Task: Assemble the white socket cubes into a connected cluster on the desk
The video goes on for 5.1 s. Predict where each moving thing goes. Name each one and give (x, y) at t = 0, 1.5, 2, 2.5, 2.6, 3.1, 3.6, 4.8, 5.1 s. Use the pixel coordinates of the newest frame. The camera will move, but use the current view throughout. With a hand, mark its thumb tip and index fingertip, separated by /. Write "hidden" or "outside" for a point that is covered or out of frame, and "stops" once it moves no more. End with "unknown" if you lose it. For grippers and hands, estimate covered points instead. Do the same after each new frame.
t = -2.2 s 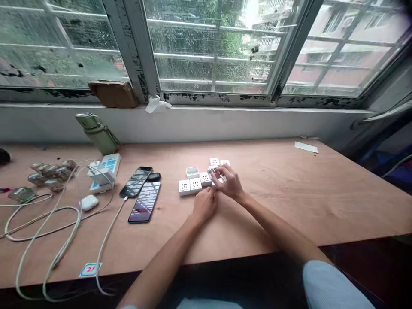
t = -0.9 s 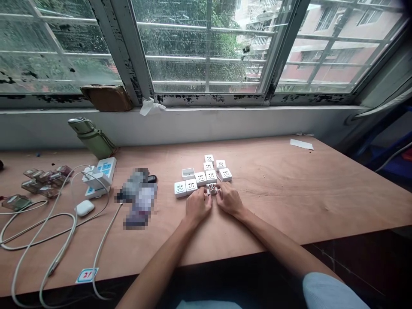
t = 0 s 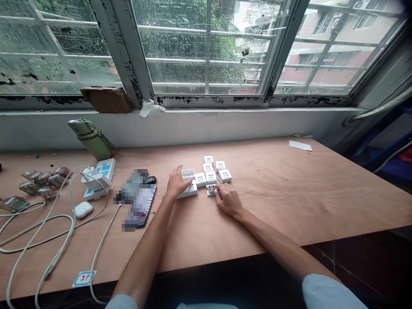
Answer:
white socket cover: (188, 173) (186, 171) (195, 177) (211, 186) (211, 186) (210, 181) (211, 184) stops
left hand: (190, 178)/(184, 165) (191, 174)/(183, 170) (199, 182)/(192, 175) (209, 191)/(206, 183) (207, 190)/(205, 182) (204, 188)/(203, 179) (209, 191)/(208, 184) (208, 190)/(208, 188) (208, 191)/(208, 188)
right hand: (219, 192)/(214, 189) (218, 192)/(214, 189) (218, 192)/(213, 190) (210, 193)/(216, 177) (210, 194)/(215, 178) (215, 192)/(212, 182) (216, 193)/(213, 184) stops

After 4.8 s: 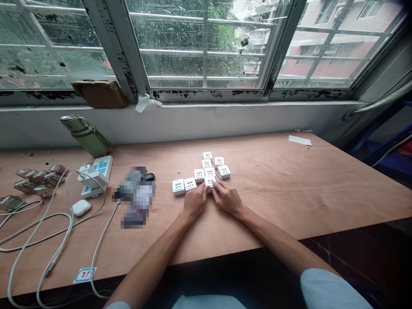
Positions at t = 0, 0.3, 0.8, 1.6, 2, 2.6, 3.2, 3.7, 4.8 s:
white socket cube: (178, 186) (178, 186) (178, 186) (178, 186) (178, 186) (178, 186) (178, 185) (180, 178) (182, 179)
left hand: (207, 187)/(207, 184) (207, 187)/(207, 185) (207, 188)/(208, 188) (207, 189)/(206, 193) (207, 188)/(206, 193) (207, 189)/(206, 183) (196, 190)/(195, 181) (196, 183)/(195, 176) (202, 191)/(202, 193)

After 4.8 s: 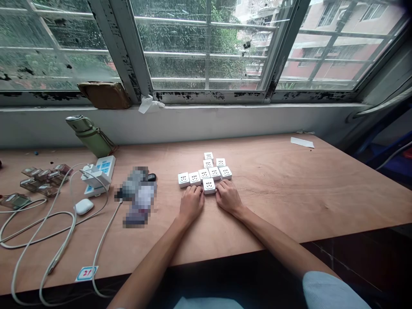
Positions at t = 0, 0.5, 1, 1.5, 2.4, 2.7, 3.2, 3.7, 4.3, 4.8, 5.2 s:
left hand: (203, 192)/(203, 194) (203, 192)/(204, 193) (203, 191)/(204, 192) (176, 175)/(179, 173) (174, 172)/(176, 172) (191, 178)/(193, 175) (206, 186)/(212, 185) (208, 187)/(212, 187) (211, 191)/(214, 188) (203, 190)/(204, 190) (203, 193)/(204, 194)

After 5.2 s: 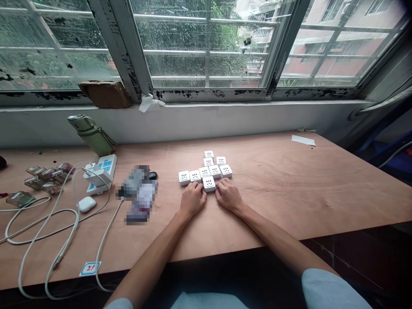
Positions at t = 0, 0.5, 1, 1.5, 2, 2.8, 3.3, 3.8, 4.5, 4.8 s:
small purple-handled screwdriver: (221, 177) (222, 177) (222, 179) (226, 176) (222, 176) (219, 175) (217, 176) (216, 176) (215, 173) (214, 173)
left hand: (203, 191)/(204, 192) (203, 191)/(204, 191) (203, 191)/(204, 191) (203, 190)/(205, 189) (205, 188)/(208, 183) stops
right hand: (218, 188)/(215, 188) (218, 188)/(215, 187) (221, 186)/(220, 183) (224, 182)/(226, 171) (222, 180)/(220, 168) (219, 180)/(223, 169) (216, 182)/(219, 171) (216, 182)/(218, 171) (212, 177)/(215, 166) (213, 178)/(216, 167)

